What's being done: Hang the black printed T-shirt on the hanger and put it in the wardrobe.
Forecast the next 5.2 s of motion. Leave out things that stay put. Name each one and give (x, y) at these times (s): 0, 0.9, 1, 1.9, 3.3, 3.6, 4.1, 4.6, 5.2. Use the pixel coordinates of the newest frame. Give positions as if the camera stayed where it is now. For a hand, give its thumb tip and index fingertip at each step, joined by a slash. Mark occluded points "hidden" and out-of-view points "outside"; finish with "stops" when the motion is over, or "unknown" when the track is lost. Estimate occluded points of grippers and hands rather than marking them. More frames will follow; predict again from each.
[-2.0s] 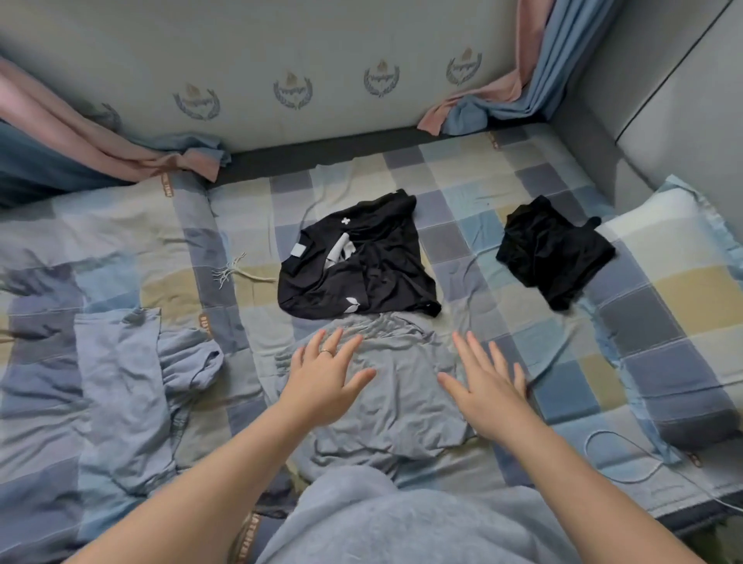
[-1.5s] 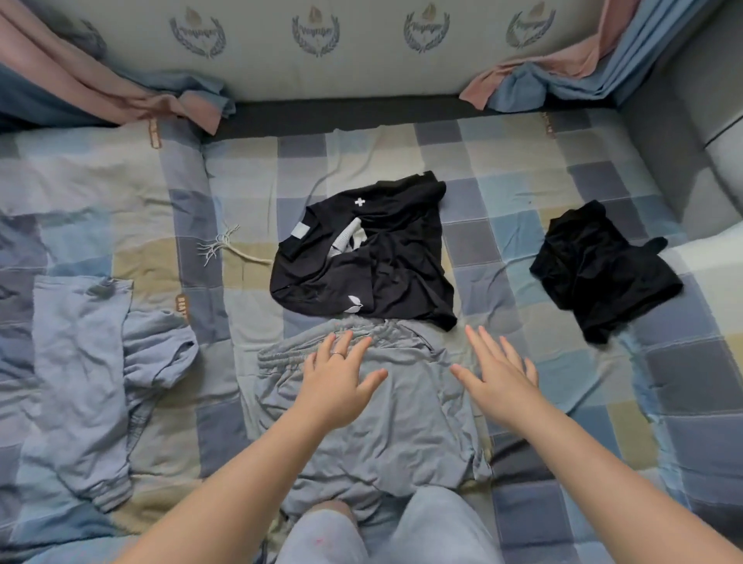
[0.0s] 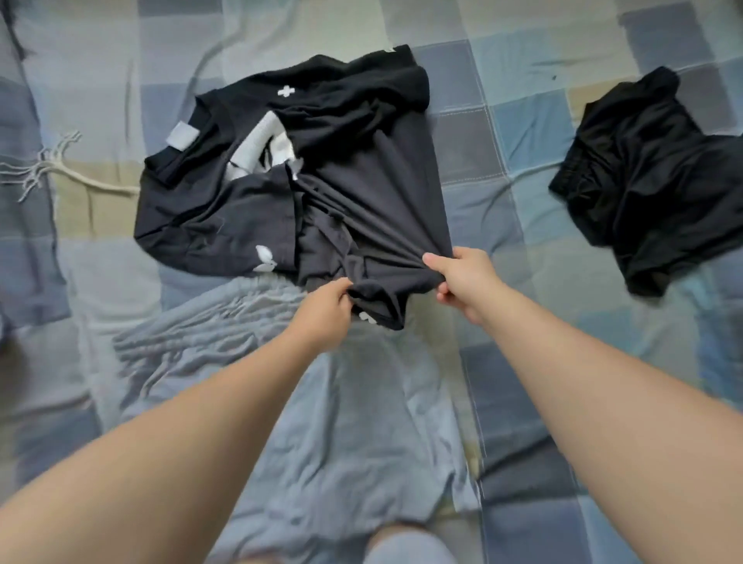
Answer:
black printed T-shirt: (313, 186) (143, 479) outside hidden hidden hidden hidden hidden hidden
left hand: (343, 296)/(355, 301) outside outside unknown
right hand: (424, 259)/(427, 261) outside unknown

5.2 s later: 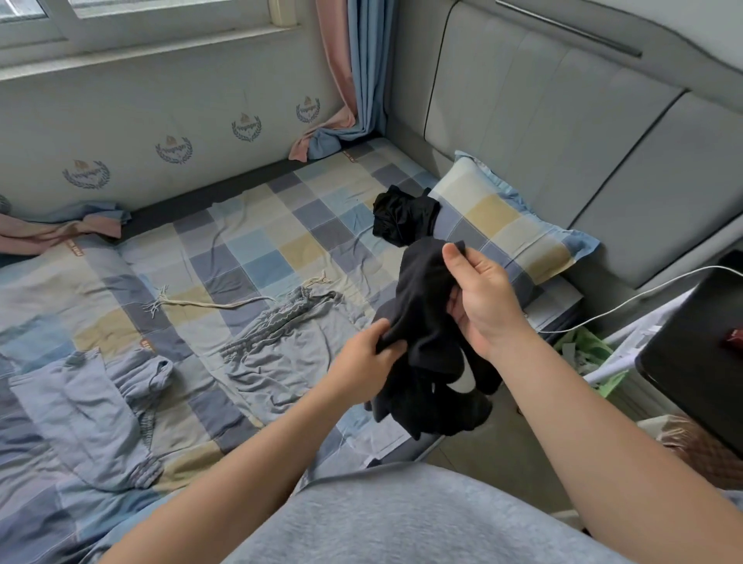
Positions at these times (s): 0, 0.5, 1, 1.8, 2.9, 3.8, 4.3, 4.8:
black printed T-shirt: (430, 343) (352, 341) (378, 379) (399, 333) (355, 416) outside outside hidden
left hand: (399, 343)/(402, 340) (338, 267)/(348, 259) (368, 334)/(364, 329) (322, 314)/(331, 321) (295, 343)/(326, 336) (603, 518)/(628, 529) outside unknown
right hand: (442, 247)/(426, 249) (359, 368)/(371, 323) (409, 288)/(403, 294) (492, 264)/(474, 264) (461, 368)/(452, 365) outside unknown

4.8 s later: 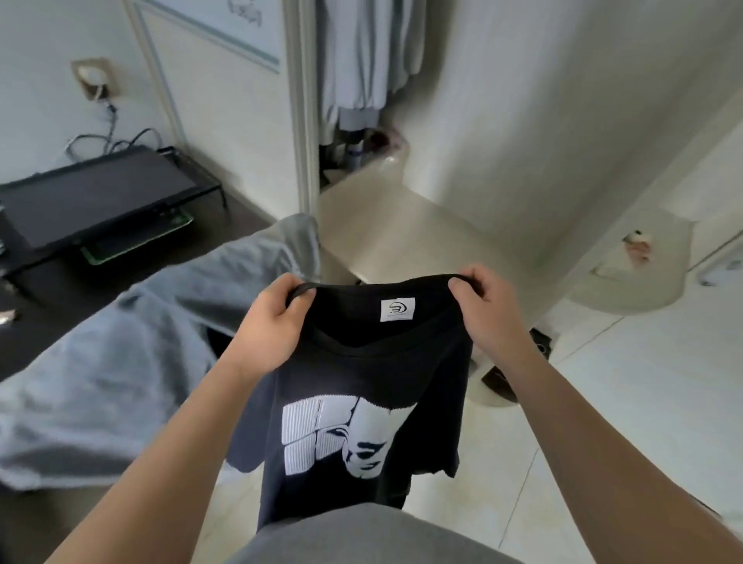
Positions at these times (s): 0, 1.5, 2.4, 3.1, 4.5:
black printed T-shirt: (360, 407) outside outside outside hidden
left hand: (309, 288)/(303, 308) outside outside unknown

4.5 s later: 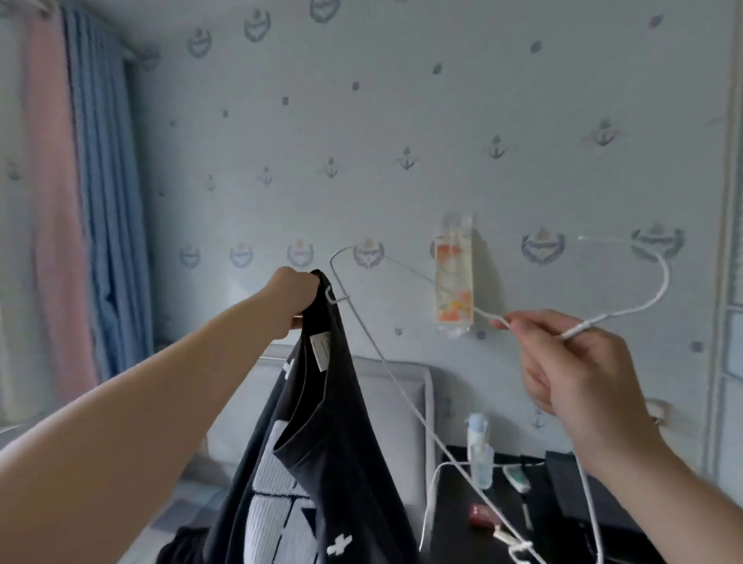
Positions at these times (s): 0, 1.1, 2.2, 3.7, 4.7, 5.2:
black printed T-shirt: (319, 465) outside outside outside outside outside
white wire hanger: (488, 372) outside outside outside outside outside
left hand: (313, 279)/(313, 285) outside outside outside outside outside
right hand: (514, 321)/(496, 323) outside outside outside outside outside

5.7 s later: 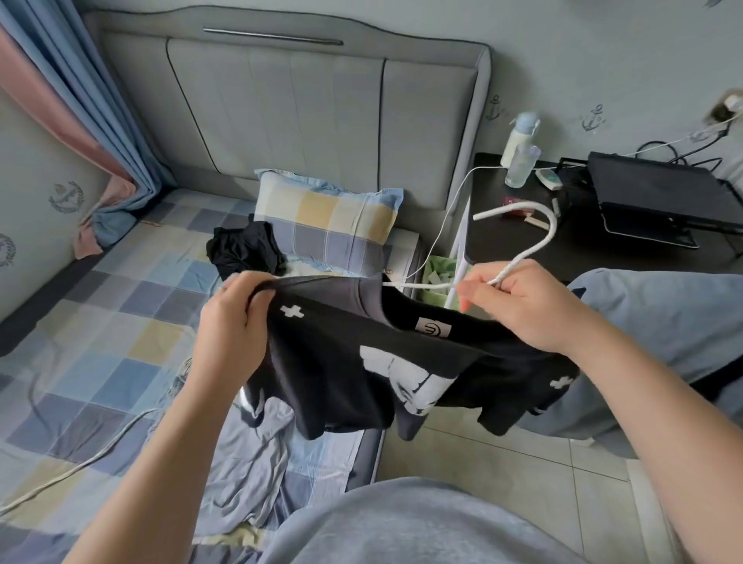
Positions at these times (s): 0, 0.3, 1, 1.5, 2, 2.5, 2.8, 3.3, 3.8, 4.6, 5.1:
black printed T-shirt: (389, 361) (359, 366) (392, 399) (395, 389) (365, 373) (378, 363) (378, 372) (454, 391) (693, 482) outside outside
white wire hanger: (459, 302) (424, 319) (414, 330) (407, 314) (360, 298) (358, 278) (382, 291) (473, 319) outside outside outside
left hand: (261, 291)/(274, 285) (255, 274)/(278, 270) (322, 319)/(332, 313) (320, 318)/(321, 312) (271, 307)/(268, 301) (275, 304)/(270, 299) (294, 303)/(291, 294) (340, 308)/(363, 296) (544, 334)/(553, 340) outside outside
right hand: (456, 280)/(462, 310) (434, 308)/(439, 335) (400, 318)/(406, 333) (423, 321)/(422, 315) (480, 341)/(480, 336) (491, 306)/(501, 292) (483, 306)/(477, 299) (551, 346)/(551, 356) outside outside outside

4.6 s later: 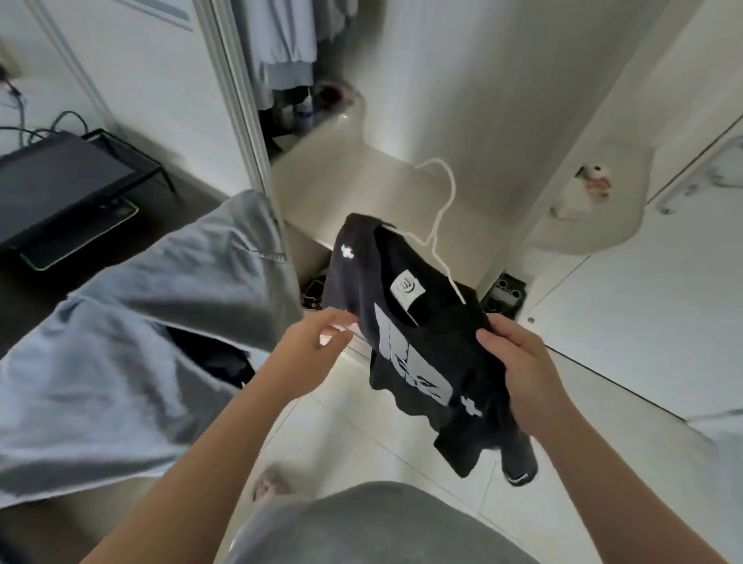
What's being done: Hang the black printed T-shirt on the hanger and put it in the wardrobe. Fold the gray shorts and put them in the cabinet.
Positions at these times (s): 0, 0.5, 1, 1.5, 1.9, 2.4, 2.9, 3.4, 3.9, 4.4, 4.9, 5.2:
black printed T-shirt: (418, 349) (336, 247) (326, 85) outside outside outside outside outside outside outside hidden hidden
white wire hanger: (424, 265) (380, 117) outside outside hidden outside outside outside outside outside hidden hidden
left hand: (346, 330)/(359, 322) (306, 212)/(322, 210) (316, 19)/(313, 21) outside outside outside outside outside outside outside unknown
right hand: (476, 332)/(459, 322) (368, 163)/(369, 157) outside outside outside outside outside outside outside outside unknown

